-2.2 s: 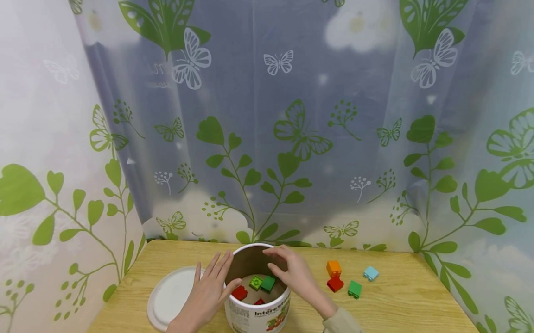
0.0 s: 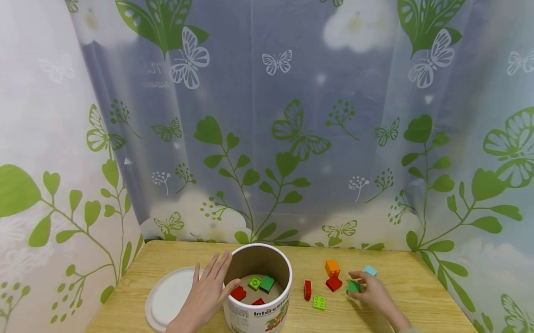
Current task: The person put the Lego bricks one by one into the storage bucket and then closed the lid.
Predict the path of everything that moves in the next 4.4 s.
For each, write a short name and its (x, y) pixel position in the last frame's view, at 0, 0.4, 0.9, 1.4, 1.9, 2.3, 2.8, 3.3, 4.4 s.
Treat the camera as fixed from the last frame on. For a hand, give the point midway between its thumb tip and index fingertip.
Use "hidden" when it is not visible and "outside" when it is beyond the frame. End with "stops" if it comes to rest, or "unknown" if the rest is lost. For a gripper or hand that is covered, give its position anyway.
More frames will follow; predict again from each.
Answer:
green Lego brick: (353, 288) (353, 288) (350, 278) (345, 269) (328, 260) (305, 251) (274, 257) (265, 265) (243, 301)
right hand: (344, 278) (345, 282) (342, 271) (337, 263) (321, 255) (299, 246) (271, 252) (261, 261) (283, 246)

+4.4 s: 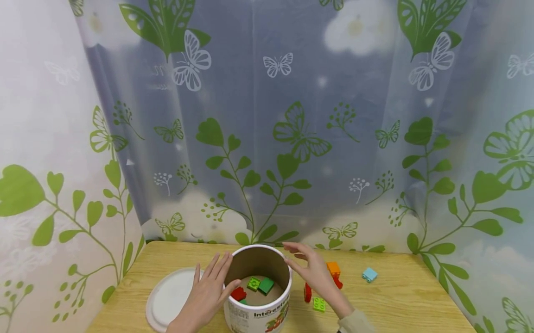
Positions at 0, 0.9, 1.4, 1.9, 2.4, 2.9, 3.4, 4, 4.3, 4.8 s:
light blue Lego brick: (369, 275) (369, 275) (369, 275) (368, 275) (358, 263) (346, 255) (326, 246) (290, 248) (274, 256) (263, 266)
right hand: (283, 248) (345, 249) (360, 259) (361, 266) (352, 256) (340, 249) (319, 241) (284, 244) (270, 252) (259, 261)

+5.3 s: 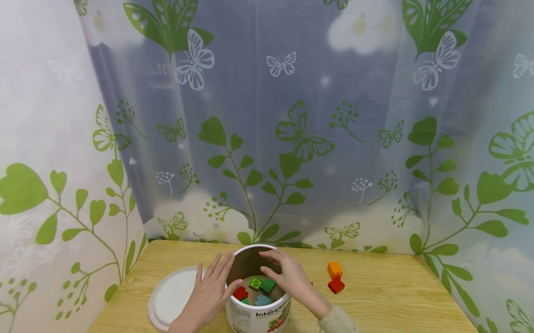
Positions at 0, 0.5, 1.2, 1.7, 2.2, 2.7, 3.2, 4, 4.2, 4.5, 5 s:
orange Lego brick: (335, 269) (335, 269) (335, 269) (335, 269) (335, 268) (332, 262) (326, 253) (299, 242) (285, 244) (272, 254) (262, 268)
right hand: (261, 256) (278, 245) (320, 239) (327, 253) (330, 262) (328, 256) (322, 248) (296, 237) (282, 240) (269, 248) (261, 262)

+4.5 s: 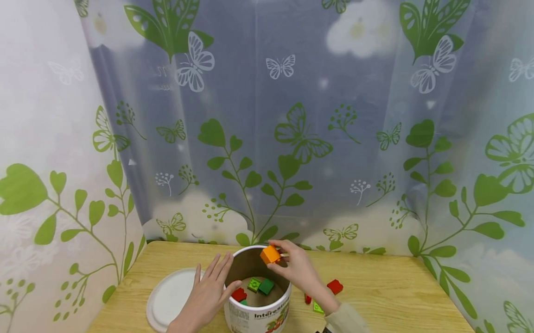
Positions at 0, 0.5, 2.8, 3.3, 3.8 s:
orange Lego brick: (270, 255) (260, 269) (254, 295) stops
red square Lego brick: (335, 287) (335, 287) (335, 287) (334, 286) (329, 274)
right hand: (268, 249) (259, 263) (327, 275) (328, 281) (323, 270)

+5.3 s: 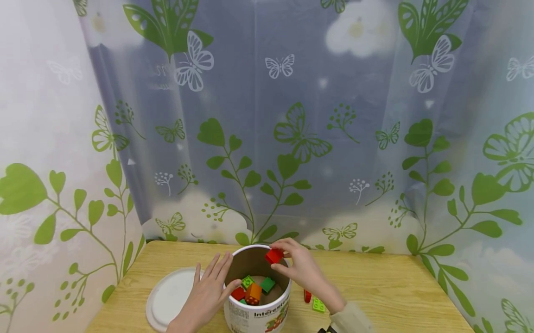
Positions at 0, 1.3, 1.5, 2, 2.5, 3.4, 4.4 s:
red square Lego brick: (275, 256) (263, 302) stops
lime green Lego brick: (318, 305) (318, 305) (318, 305) (318, 305) (318, 305) (318, 303) (317, 273)
right hand: (271, 252) (269, 255) (276, 252) (297, 255) (315, 272) (314, 296) (312, 268)

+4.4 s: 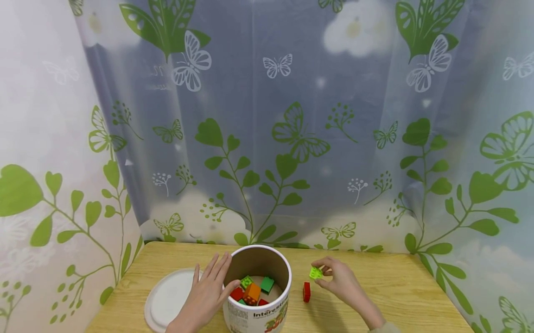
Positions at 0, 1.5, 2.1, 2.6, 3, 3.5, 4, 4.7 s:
lime green Lego brick: (316, 273) (269, 271) (275, 294) stops
narrow red Lego brick: (306, 291) (306, 291) (306, 291) (306, 291) (306, 291) (306, 291) (308, 286) (308, 272)
right hand: (311, 268) (268, 266) (272, 256) (289, 252) (300, 259) (301, 279) (304, 281) (303, 268)

